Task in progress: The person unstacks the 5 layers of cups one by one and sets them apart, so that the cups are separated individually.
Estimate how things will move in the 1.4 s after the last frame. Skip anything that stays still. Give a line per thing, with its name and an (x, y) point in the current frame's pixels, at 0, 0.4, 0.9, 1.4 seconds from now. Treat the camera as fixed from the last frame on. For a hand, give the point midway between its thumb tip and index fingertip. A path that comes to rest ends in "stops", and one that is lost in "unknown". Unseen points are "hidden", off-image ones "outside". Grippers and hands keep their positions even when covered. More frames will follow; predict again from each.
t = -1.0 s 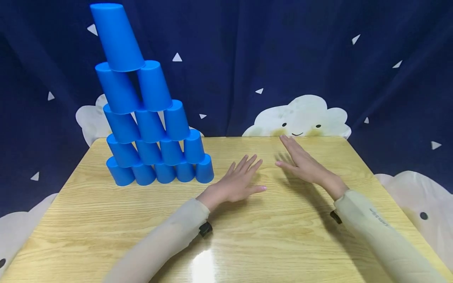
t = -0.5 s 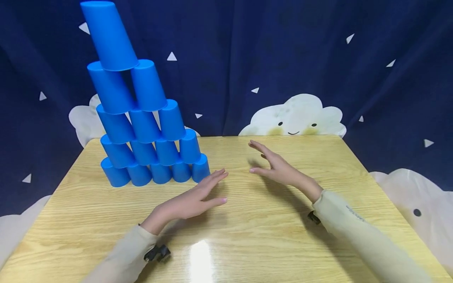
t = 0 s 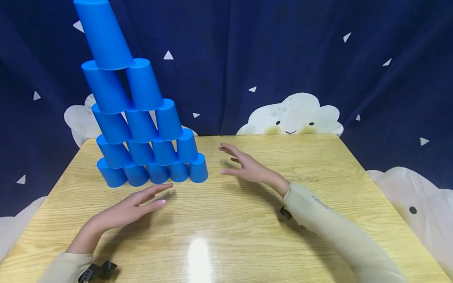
left hand: (170, 192) (131, 191) (100, 186) (105, 174)
right hand: (223, 157) (211, 144) (200, 113) (167, 58)

